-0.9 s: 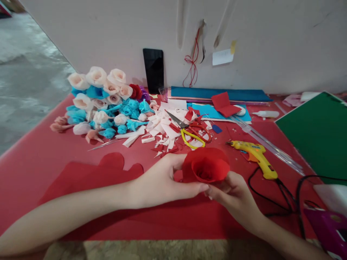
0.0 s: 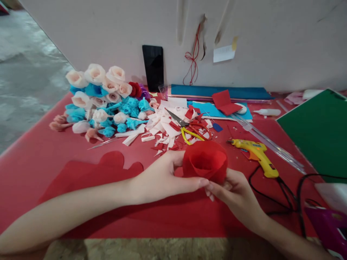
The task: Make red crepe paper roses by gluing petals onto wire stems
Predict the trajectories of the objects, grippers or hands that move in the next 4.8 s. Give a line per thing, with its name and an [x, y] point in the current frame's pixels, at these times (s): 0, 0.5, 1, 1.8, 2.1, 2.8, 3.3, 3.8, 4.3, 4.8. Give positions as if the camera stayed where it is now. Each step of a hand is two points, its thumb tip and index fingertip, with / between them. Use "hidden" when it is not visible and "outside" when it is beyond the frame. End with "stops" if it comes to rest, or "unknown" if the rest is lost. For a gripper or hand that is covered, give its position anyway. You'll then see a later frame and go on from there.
red crepe paper rose: [204, 163] [199, 168] [201, 167] [200, 164] [202, 165] [205, 169] [201, 172] [204, 174] [204, 175] [204, 171]
left hand: [209, 184]/[211, 179] [195, 178]/[210, 139] [200, 189]/[209, 137] [198, 181]/[207, 133] [199, 181]/[206, 133] [194, 178]/[201, 175] [194, 184]/[203, 184] [195, 185]/[202, 184] stops
right hand: [201, 188]/[208, 192] [208, 187]/[210, 193] [206, 188]/[210, 193] [206, 181]/[203, 180] [206, 177]/[210, 188] [206, 184]/[209, 185] [205, 189]/[208, 187] [204, 190]/[202, 190] [204, 191]/[201, 185] [205, 189]/[207, 190]

